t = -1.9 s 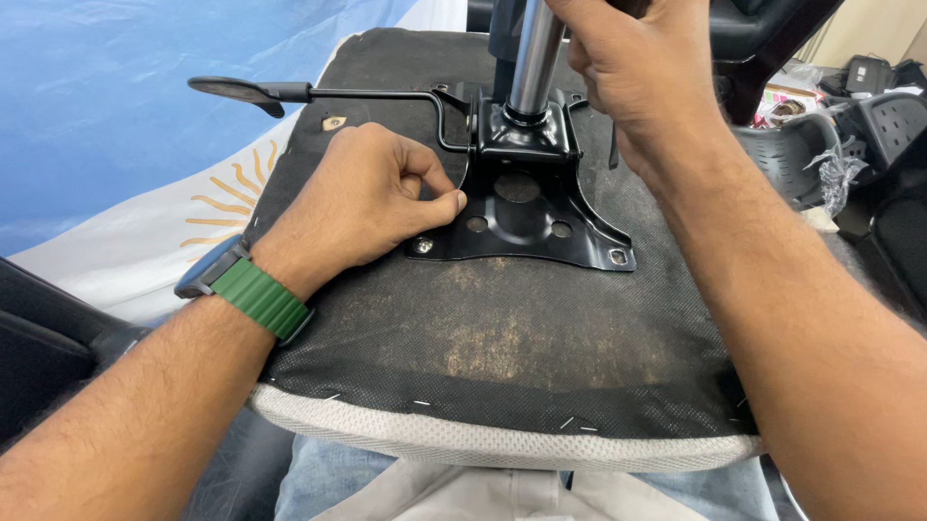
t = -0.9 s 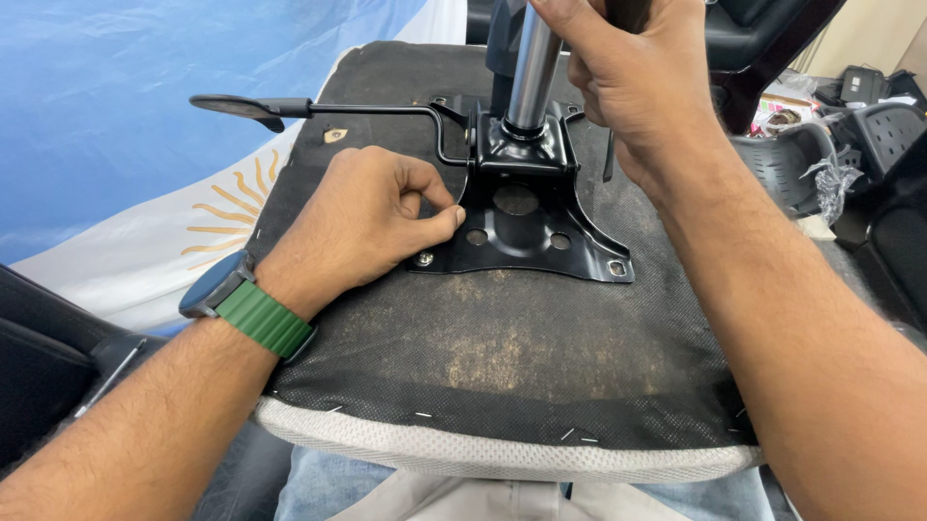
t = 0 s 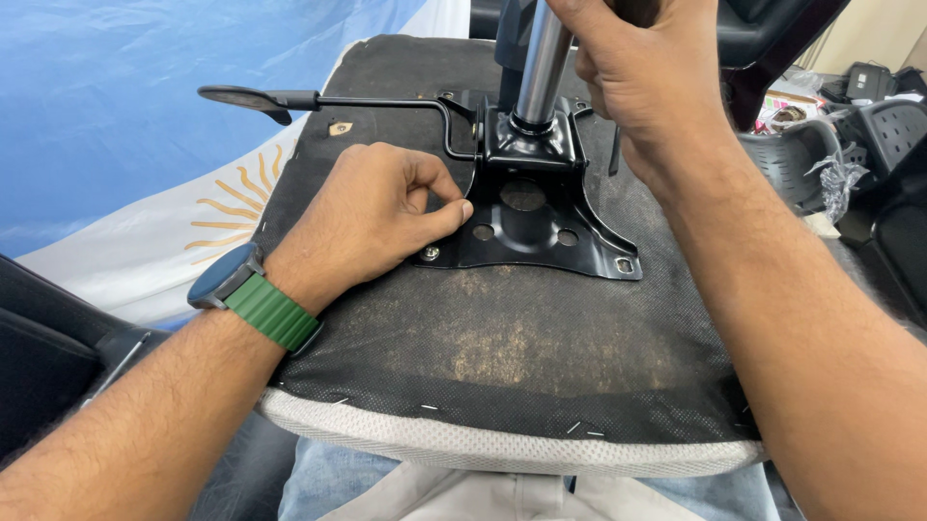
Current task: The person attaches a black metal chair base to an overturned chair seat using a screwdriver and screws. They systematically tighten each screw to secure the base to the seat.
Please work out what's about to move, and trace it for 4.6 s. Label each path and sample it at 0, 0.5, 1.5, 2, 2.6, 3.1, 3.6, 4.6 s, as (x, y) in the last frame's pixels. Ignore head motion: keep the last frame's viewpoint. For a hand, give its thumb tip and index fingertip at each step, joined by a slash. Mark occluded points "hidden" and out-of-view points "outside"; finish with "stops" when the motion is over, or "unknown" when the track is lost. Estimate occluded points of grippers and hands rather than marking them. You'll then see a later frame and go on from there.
black-handled screwdriver: (616, 151) (666, 155) (760, 77) (753, 81) (749, 86) (747, 88) (740, 80) (711, 81)
small silver screw: hidden hidden (639, 195) (627, 204) (615, 213) (626, 232) (624, 235) (620, 240)
left hand: (459, 210)/(449, 210) (478, 142)/(450, 178) (642, 212)/(685, 178) (639, 230)/(645, 206) (633, 231)/(641, 205) (638, 249)/(665, 222) (634, 248)/(650, 221) (627, 263)/(612, 239)
right hand: outside/(584, 35) outside/(636, 23) outside outside outside/(760, 2) outside/(762, 11) outside/(771, 4) outside

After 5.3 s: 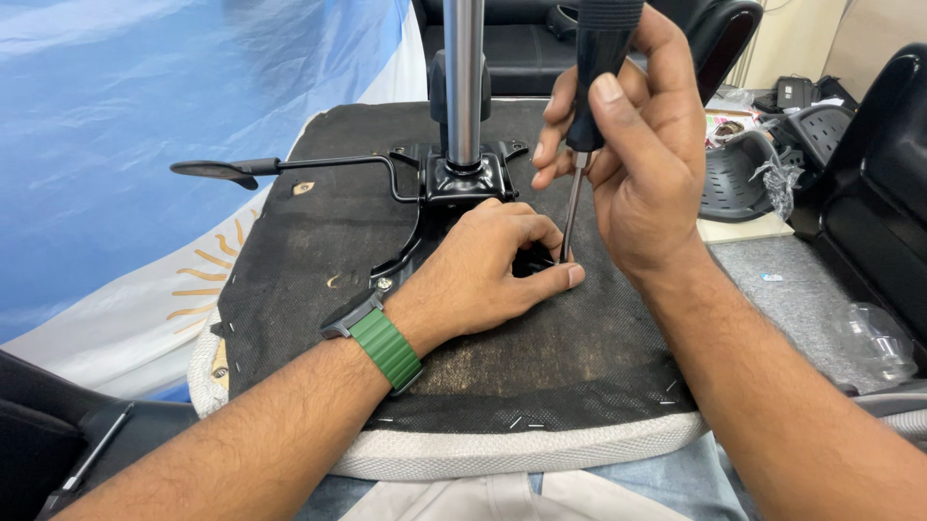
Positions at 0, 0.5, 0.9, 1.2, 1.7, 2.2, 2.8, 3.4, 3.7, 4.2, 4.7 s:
left hand: (574, 284)/(551, 269) (570, 265)/(560, 252) (581, 249)/(570, 234) (574, 246)/(572, 240) (573, 274)/(566, 252) (568, 270)/(567, 248) (569, 264)/(568, 246) (569, 253)/(568, 243) (568, 253)/(570, 242) (559, 270)/(562, 246) (563, 271)/(563, 248)
right hand: (612, 86)/(609, 23) (574, 124)/(572, 65) (558, 138)/(604, 67) (561, 145)/(578, 105) (584, 159)/(573, 113) (582, 161)/(571, 114) (571, 166)/(568, 125) (570, 173)/(575, 115) (581, 174)/(567, 131) stops

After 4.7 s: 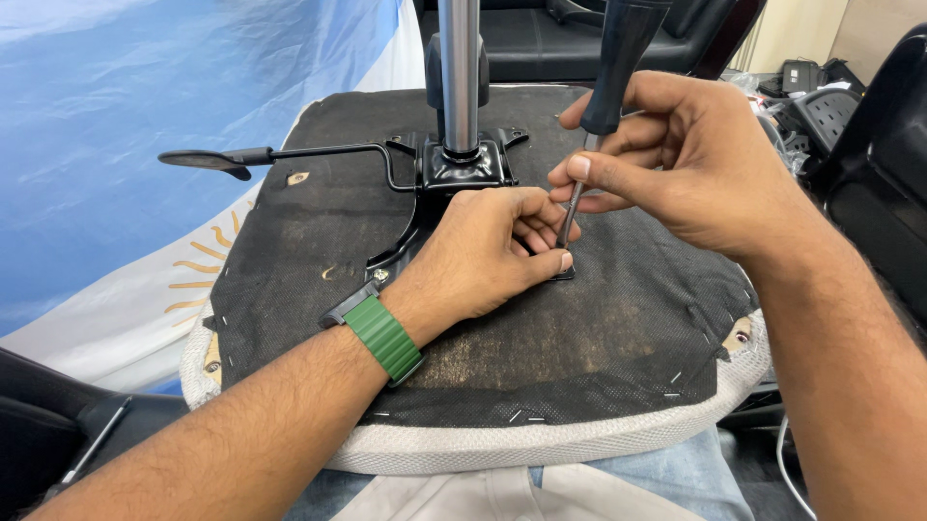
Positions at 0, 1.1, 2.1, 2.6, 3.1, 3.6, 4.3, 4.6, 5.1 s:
right hand: (580, 159)/(574, 119) (566, 173)/(574, 144) (580, 174)/(578, 144) (577, 175)/(595, 163) (577, 168)/(585, 161) (566, 179)/(586, 173) (568, 179)/(587, 166) (567, 183)/(577, 155) (575, 187)/(578, 176)

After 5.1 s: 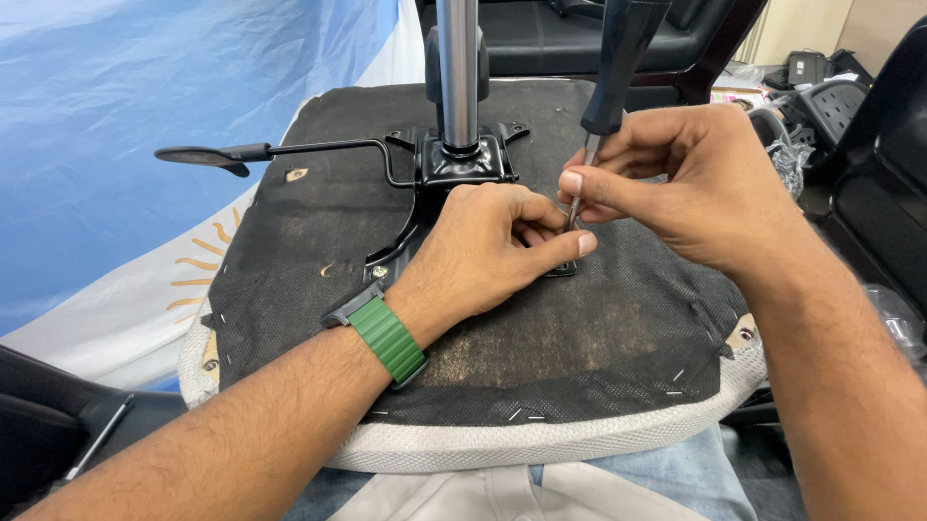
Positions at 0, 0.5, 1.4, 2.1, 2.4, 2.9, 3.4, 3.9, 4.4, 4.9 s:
black-handled screwdriver: (604, 116) (612, 121) (605, 121) (613, 118) (603, 117) (594, 121) (586, 115) (604, 123) (617, 124) (622, 125)
left hand: (583, 250)/(563, 239) (577, 246)/(568, 234) (587, 255)/(564, 239) (584, 250)/(570, 234) (581, 241)/(578, 226) (587, 242)/(565, 226) (578, 238)/(566, 225) (576, 236)/(565, 218) (578, 232)/(579, 214) (586, 233)/(575, 211)
right hand: (577, 181)/(580, 169) (572, 181)/(573, 165) (564, 192)/(586, 185) (579, 195)/(589, 190) (574, 192)/(582, 185) (568, 193)/(574, 179) (573, 185)/(578, 175) (569, 192)/(596, 185) (576, 183)/(581, 176) (576, 186)/(599, 186)

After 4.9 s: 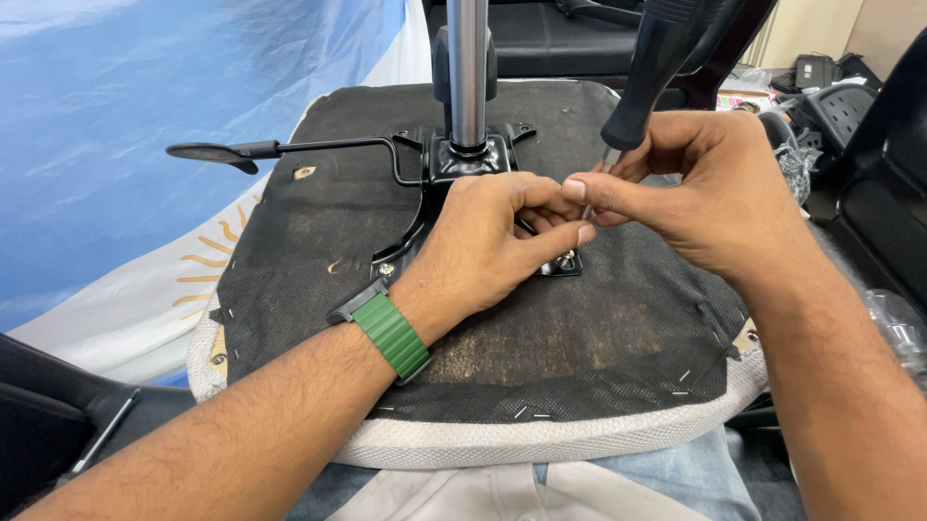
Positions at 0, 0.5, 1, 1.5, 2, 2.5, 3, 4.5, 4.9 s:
black-handled screwdriver: (627, 126) (621, 125) (618, 120) (626, 130) (624, 132) (612, 119) (616, 131) (608, 125) (618, 124)
right hand: (581, 186)/(604, 187) (583, 187)/(610, 187) (585, 176)/(590, 178) (580, 190)/(608, 193) (589, 188)/(622, 196) (584, 184)/(590, 184) (578, 189)/(589, 180) (575, 182)/(604, 187) (576, 179)/(590, 172)

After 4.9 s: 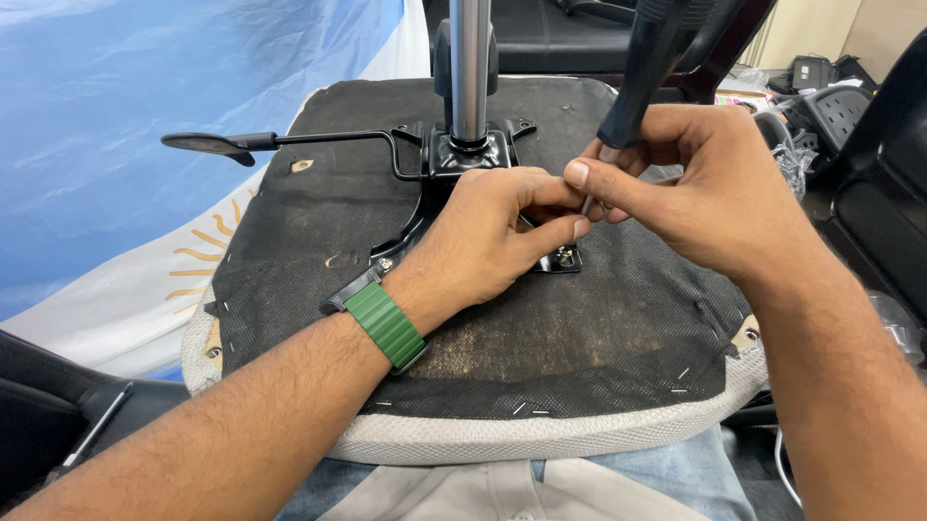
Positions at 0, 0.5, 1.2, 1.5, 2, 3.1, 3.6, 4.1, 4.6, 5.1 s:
left hand: (584, 229)/(588, 209) (589, 233)/(583, 217) (571, 187)/(576, 191) (570, 205)/(579, 201) (574, 211)/(577, 209) (579, 241)/(586, 221) (587, 239)/(579, 221) (585, 230)/(591, 212) (585, 236)/(589, 217) (585, 237)/(579, 233)
right hand: (580, 178)/(593, 171) (573, 179)/(605, 182) (600, 167)/(620, 177) (599, 171)/(617, 175) (599, 169)/(623, 176) (585, 184)/(579, 168) (575, 184)/(606, 189) (590, 181)/(594, 174) (581, 184)/(602, 182) (590, 182)/(590, 179)

